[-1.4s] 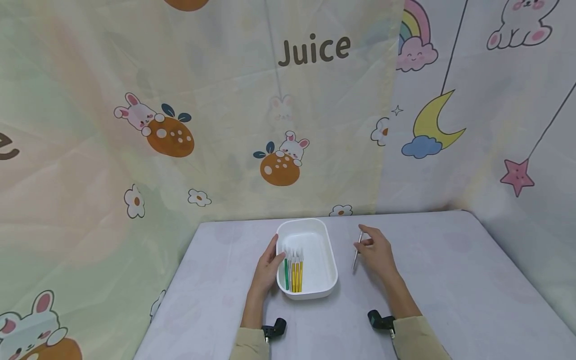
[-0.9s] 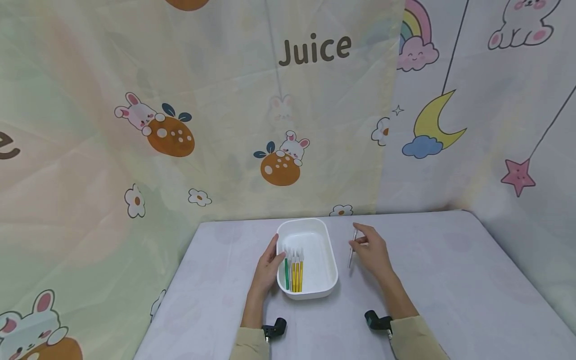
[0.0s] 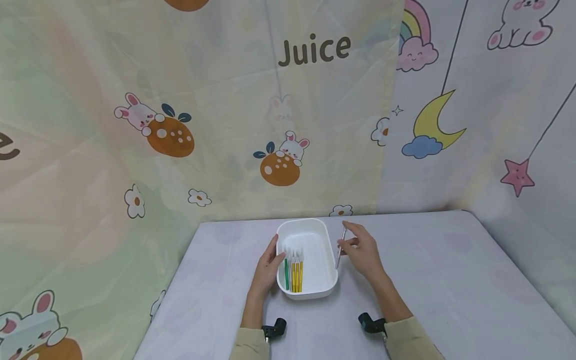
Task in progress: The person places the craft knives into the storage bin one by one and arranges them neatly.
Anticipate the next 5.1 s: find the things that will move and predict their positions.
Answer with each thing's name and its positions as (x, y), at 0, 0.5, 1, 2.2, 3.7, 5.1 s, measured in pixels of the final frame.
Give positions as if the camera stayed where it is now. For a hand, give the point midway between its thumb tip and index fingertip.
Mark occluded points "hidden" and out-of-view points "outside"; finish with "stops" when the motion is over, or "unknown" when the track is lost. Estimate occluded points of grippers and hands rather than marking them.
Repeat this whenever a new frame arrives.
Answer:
silver craft knife: (341, 249) (335, 250) (328, 253) (315, 257) (307, 262) (305, 272)
right hand: (343, 233) (337, 235) (330, 238) (315, 242) (304, 247) (302, 258)

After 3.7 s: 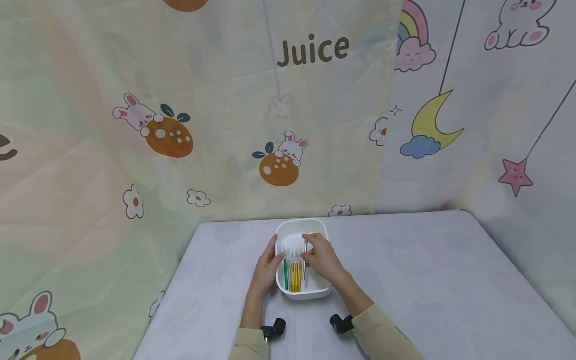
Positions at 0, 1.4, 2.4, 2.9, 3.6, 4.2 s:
silver craft knife: (306, 262) (304, 273) stops
right hand: (304, 247) (301, 258) (301, 264) stops

